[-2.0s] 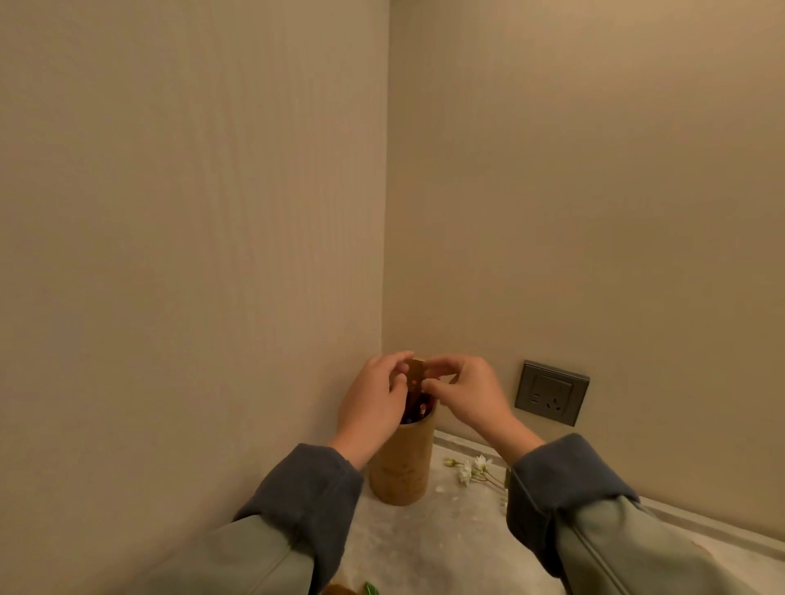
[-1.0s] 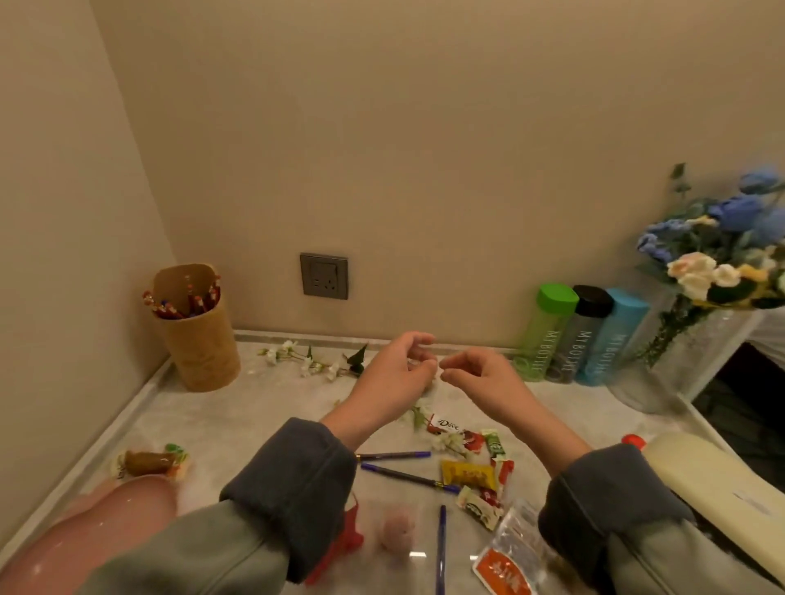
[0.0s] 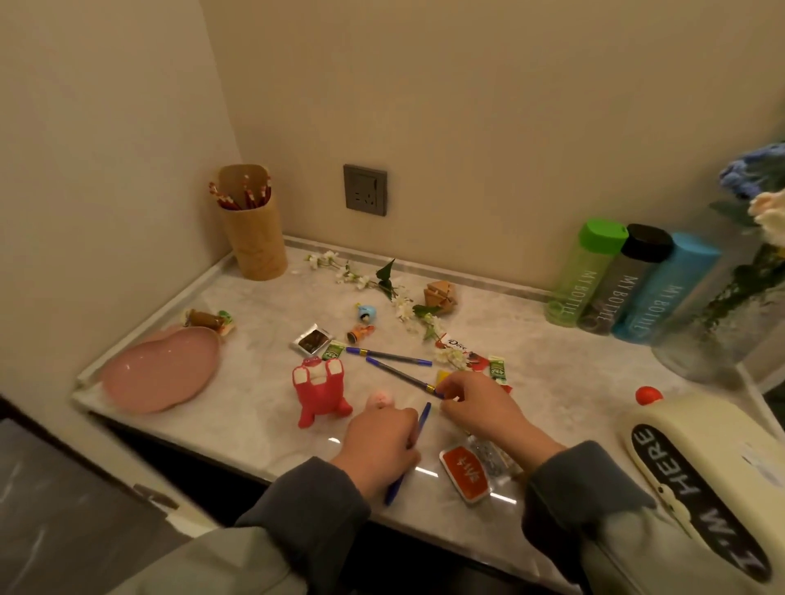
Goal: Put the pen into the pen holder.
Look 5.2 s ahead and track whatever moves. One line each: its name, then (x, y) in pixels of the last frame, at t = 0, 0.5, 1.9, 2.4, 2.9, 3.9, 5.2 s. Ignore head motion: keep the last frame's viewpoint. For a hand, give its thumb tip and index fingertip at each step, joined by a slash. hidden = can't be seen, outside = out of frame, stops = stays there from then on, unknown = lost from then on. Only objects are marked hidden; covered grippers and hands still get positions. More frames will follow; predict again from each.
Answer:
blue capped pen: (410, 451) (401, 449) (436, 306) (400, 247) (350, 284) (287, 198) hidden
dark pen with blue cap: (405, 377) (401, 375) (452, 305) (407, 252) (356, 288) (294, 207) hidden
dark pen with blue cap: (389, 357) (389, 357) (389, 357) (389, 357) (389, 357) (300, 210) hidden
left hand: (421, 446)/(416, 436) (414, 437)/(426, 436) (426, 313)/(433, 301) (388, 255)/(399, 252) (338, 290)/(345, 296) (288, 207)/(298, 203) (203, 161)/(199, 141)
right hand: (441, 399)/(433, 387) (431, 391)/(429, 383) (459, 298)/(455, 289) (411, 239)/(411, 231) (361, 340)/(371, 337) (300, 204)/(305, 190) (220, 159)/(216, 145)

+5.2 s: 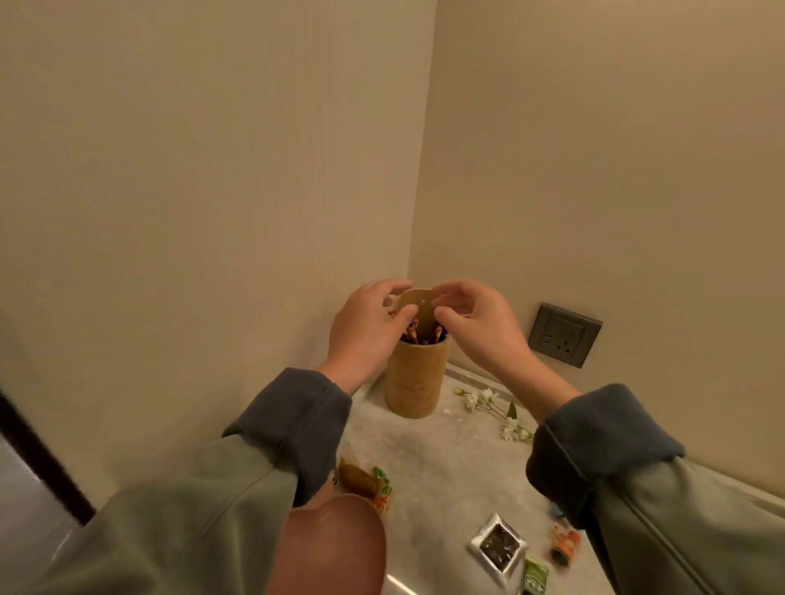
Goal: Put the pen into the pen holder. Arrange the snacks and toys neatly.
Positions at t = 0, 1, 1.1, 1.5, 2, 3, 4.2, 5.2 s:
pink plate: (331, 547) (331, 547) (321, 578) (324, 577) (372, 540) (370, 499) stops
brown snack in clear wrapper: (361, 481) (361, 481) (352, 473) (383, 472) (412, 494) (399, 499) stops
left hand: (414, 304)/(412, 279) (335, 502)/(341, 467) (330, 508)/(337, 472) (342, 495)/(356, 470) (393, 467)/(412, 435) (538, 587)/(546, 568) outside outside
right hand: (439, 306)/(433, 288) (341, 468)/(364, 447) (346, 470)/(365, 459) (376, 491)/(390, 481) (402, 506)/(426, 497) (542, 576)/(540, 560) outside outside

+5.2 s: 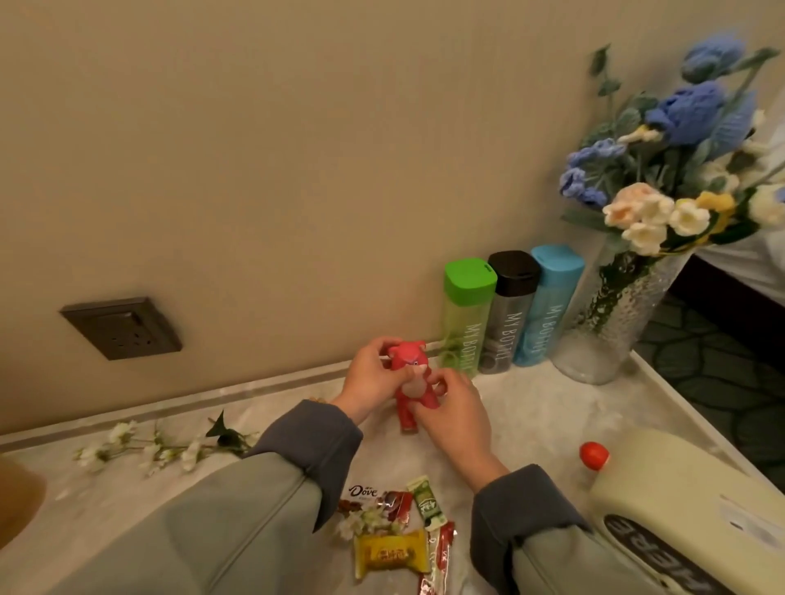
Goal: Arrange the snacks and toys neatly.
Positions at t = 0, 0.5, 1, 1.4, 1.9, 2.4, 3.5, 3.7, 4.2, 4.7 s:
wooden diamond-shaped puzzle: (314, 426) (314, 426) (314, 426) (315, 406) (265, 529) (270, 559) (270, 559) (270, 559) hidden hidden
white flower sprig with small leaf: (141, 450) (141, 450) (141, 450) (141, 450) (141, 450) (141, 450) (46, 386) outside outside outside
white flower sprig with large leaves: (233, 438) (233, 438) (233, 438) (233, 438) (233, 438) (233, 438) (260, 463) (231, 474) outside outside
left hand: (422, 370)/(403, 345) (423, 360)/(403, 331) (334, 407)/(331, 377) (333, 414)/(318, 376) (297, 525)/(285, 487) (236, 469)/(239, 453) (136, 414)/(133, 406) (32, 430)/(14, 415) outside outside
right hand: (407, 398)/(425, 385) (402, 403)/(424, 380) (369, 407)/(370, 387) (363, 439)/(361, 420) (319, 468)/(321, 448) (264, 457)/(269, 419) (217, 449)/(203, 444) (189, 450)/(189, 439) outside outside

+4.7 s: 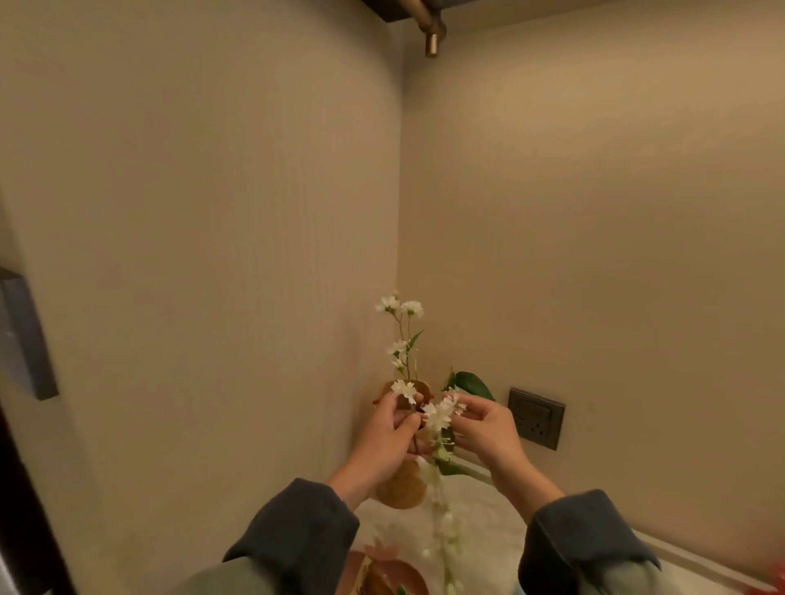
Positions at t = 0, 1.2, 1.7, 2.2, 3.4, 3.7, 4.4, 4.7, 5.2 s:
white flower sprig with small leaf: (402, 348) (389, 257) (389, 308) (398, 347) stops
white flower sprig with large leaves: (443, 460) (456, 293) (438, 330) (432, 360) (424, 353) stops
bamboo pen holder: (402, 460) (402, 460) (402, 460) (402, 460) (405, 428) stops
left hand: (418, 411)/(424, 395) (390, 319)/(401, 312) (390, 362)/(395, 350) (393, 390)/(387, 377) (391, 410)/(383, 409) (392, 414)/(383, 414) (447, 524)/(453, 513) outside/(500, 587) outside
right hand: (436, 417)/(435, 400) (437, 285)/(431, 285) (426, 330)/(427, 334) (412, 368)/(415, 362) (422, 398)/(414, 406) (419, 406)/(415, 409) (480, 521)/(477, 508) outside outside

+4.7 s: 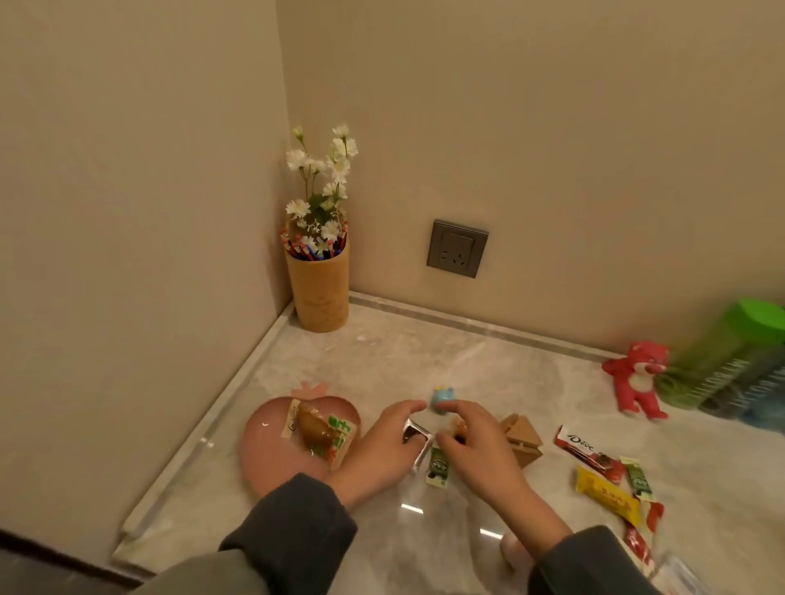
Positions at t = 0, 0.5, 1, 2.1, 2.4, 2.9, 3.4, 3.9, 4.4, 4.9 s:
square silver snack packet: (417, 437) (423, 463) (408, 458) (298, 450) (271, 448) stops
small green candy packet: (438, 466) (442, 471) (446, 461) (315, 470) stops
orange tiger figurine: (457, 427) (457, 427) (457, 427) (457, 427) (457, 427) (446, 421) (434, 415) (402, 408) (503, 415) (742, 519)
small blue figurine: (443, 396) (443, 396) (443, 396) (443, 396) (443, 396) (443, 396) (443, 396) (436, 412) (542, 440) outside
left hand: (421, 433)/(424, 399) (423, 469)/(429, 416) (409, 463)/(415, 422) (309, 422)/(316, 388) (420, 432)/(434, 401) (474, 451)/(487, 422) (445, 419)/(437, 403) (419, 406)/(412, 380) (515, 417)/(519, 408) (767, 539)/(775, 531)
right hand: (440, 434)/(433, 405) (434, 478)/(435, 459) (437, 464)/(432, 447) (352, 429)/(345, 424) (459, 418)/(453, 408) (500, 454)/(502, 410) (467, 403)/(456, 372) (432, 412)/(425, 408) (532, 395)/(521, 407) (770, 559)/(764, 554)

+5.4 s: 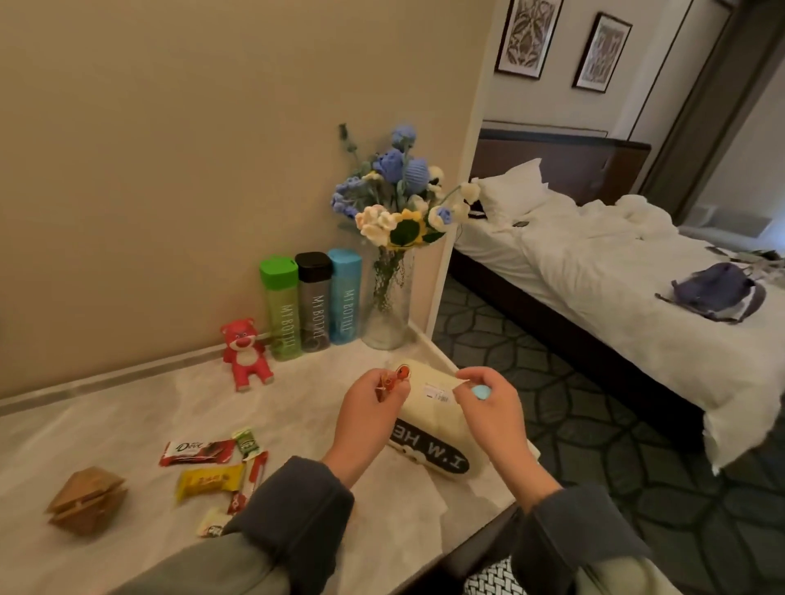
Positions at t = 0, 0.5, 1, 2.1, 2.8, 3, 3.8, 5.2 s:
orange tiger figurine: (392, 382) (404, 385) (389, 391) (299, 356) outside outside outside outside
small blue figurine: (481, 391) (479, 378) hidden (408, 398) (173, 394) (114, 416) hidden hidden
cream box with red knobs: (435, 417) (444, 414) (422, 442) (349, 393) (71, 385) outside outside outside
left hand: (405, 378)/(403, 378) (415, 382)/(400, 368) (394, 383)/(396, 390) (308, 348)/(311, 348) outside/(8, 364) outside outside outside
right hand: (459, 388)/(456, 373) (464, 373)/(461, 373) (445, 407)/(440, 432) (371, 357)/(378, 379) (120, 353)/(145, 388) (49, 384)/(84, 418) outside outside

